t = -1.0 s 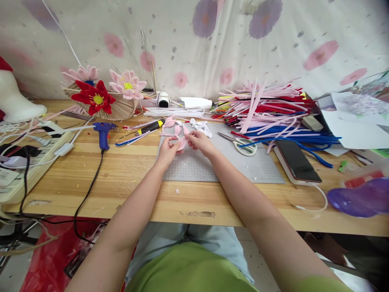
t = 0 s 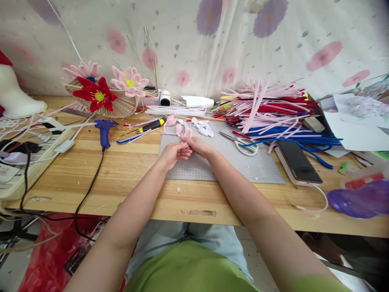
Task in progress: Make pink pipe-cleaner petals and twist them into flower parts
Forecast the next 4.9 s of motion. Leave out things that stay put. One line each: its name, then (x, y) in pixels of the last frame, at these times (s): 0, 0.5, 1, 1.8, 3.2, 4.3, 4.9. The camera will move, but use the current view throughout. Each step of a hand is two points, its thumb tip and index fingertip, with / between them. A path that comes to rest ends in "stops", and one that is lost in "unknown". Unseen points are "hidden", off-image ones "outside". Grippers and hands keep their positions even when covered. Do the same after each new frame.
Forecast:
pink pipe-cleaner petal: (187, 137) (184, 140) (184, 141) (184, 136) (178, 143) (177, 142) (175, 141)
left hand: (188, 143)/(190, 147) (187, 144)/(188, 149) (186, 144)/(187, 150) (186, 142)/(188, 147) (179, 139)/(178, 139) (176, 139)/(174, 141) (179, 140)/(177, 139)
right hand: (178, 137)/(185, 147) (179, 138)/(176, 143) (180, 136)/(178, 140) (188, 125)/(182, 135) (177, 142)/(181, 147) (176, 142)/(182, 148) (176, 142)/(179, 145)

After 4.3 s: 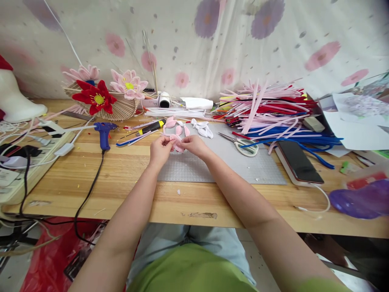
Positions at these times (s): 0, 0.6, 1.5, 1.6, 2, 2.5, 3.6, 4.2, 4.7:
pink pipe-cleaner petal: (177, 144) (175, 143) (175, 145) (175, 145) (184, 144) (191, 148) (185, 143) (181, 145) (182, 146)
left hand: (175, 141)/(174, 143) (179, 142)/(176, 140) (182, 148)/(178, 146) (182, 147)/(178, 146) (180, 148)/(178, 147) (188, 151)/(185, 155) (179, 143)/(176, 151) (176, 143)/(169, 149) (181, 142)/(176, 149)
right hand: (176, 144)/(181, 150) (175, 144)/(178, 147) (177, 144)/(180, 146) (177, 144)/(180, 146) (190, 142)/(189, 142) (195, 144)/(193, 144) (187, 141)/(185, 140) (184, 139)/(185, 145) (179, 145)/(184, 148)

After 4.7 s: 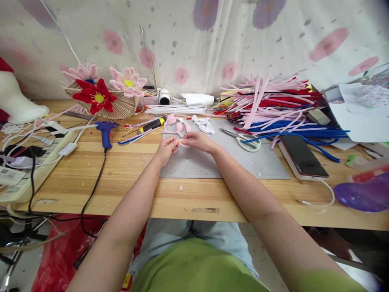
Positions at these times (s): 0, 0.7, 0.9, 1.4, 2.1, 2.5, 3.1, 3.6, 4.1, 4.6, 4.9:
pink pipe-cleaner petal: (184, 143) (181, 141) (180, 141) (174, 140) (171, 137) (169, 135) (172, 137) (174, 140) stops
left hand: (182, 139)/(177, 146) (177, 134)/(175, 138) (178, 135)/(176, 138) (181, 138)/(178, 139) (177, 133)/(175, 135) (174, 133)/(173, 133) (181, 136)/(178, 134) (178, 134)/(177, 139) (176, 133)/(176, 140) (179, 139)/(176, 142) (179, 138)/(177, 141)
right hand: (180, 142)/(185, 145) (179, 140)/(182, 140) (177, 142)/(179, 140) (177, 150)/(181, 152) (177, 140)/(177, 143) (177, 141)/(176, 144) (178, 147)/(179, 148) (178, 147)/(182, 148) (179, 150)/(180, 152) (180, 152)/(186, 155) (182, 150)/(183, 152)

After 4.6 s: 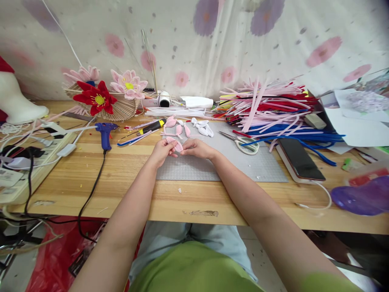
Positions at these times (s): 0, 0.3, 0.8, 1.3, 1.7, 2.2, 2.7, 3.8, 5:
right hand: (180, 154)/(185, 157) (182, 152)/(182, 154) (181, 153)/(183, 156) (182, 153)/(183, 155) (183, 152)/(183, 154) (184, 153)/(185, 155) (188, 151)/(185, 154) (183, 154)/(184, 156) unknown

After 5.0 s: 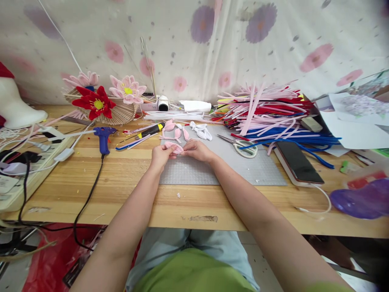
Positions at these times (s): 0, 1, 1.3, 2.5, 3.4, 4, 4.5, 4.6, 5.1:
pink pipe-cleaner petal: (175, 148) (174, 150) (175, 147) (208, 122) (195, 128) (195, 126) (185, 131) stops
pink pipe-cleaner petal: (177, 133) (177, 133) (177, 133) (177, 133) (172, 134) (167, 134) (175, 131) (176, 132) (172, 133)
left hand: (179, 145)/(176, 147) (177, 142)/(177, 143) (173, 138)/(174, 141) (173, 136)/(171, 134) unknown

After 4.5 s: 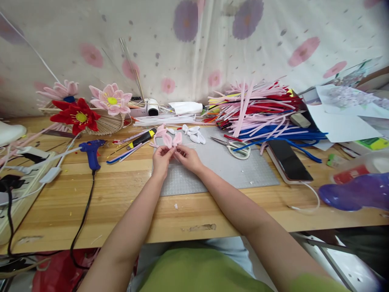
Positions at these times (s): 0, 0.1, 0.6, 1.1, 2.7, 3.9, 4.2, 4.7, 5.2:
pink pipe-cleaner petal: (177, 139) (178, 138) (176, 138) (160, 134) hidden (142, 147) (149, 147) (150, 145) (132, 148)
pink pipe-cleaner petal: (168, 140) (168, 141) (165, 143) (149, 139) hidden (132, 150) (142, 150) (150, 151) (133, 154)
pink pipe-cleaner petal: hidden hidden hidden (179, 142) (174, 139) (149, 145) (165, 140) (170, 143) (154, 137)
left hand: (175, 148)/(169, 150) (176, 149)/(170, 150) (176, 148)/(176, 151) (161, 142)/(160, 146) unknown
right hand: (175, 152)/(172, 151) (174, 155)/(171, 156) (176, 155)/(171, 153) (178, 149)/(177, 140) (169, 154)/(168, 155) (170, 137)/(171, 138) (166, 157)/(164, 157) (170, 156)/(163, 153) (164, 162)/(161, 159)

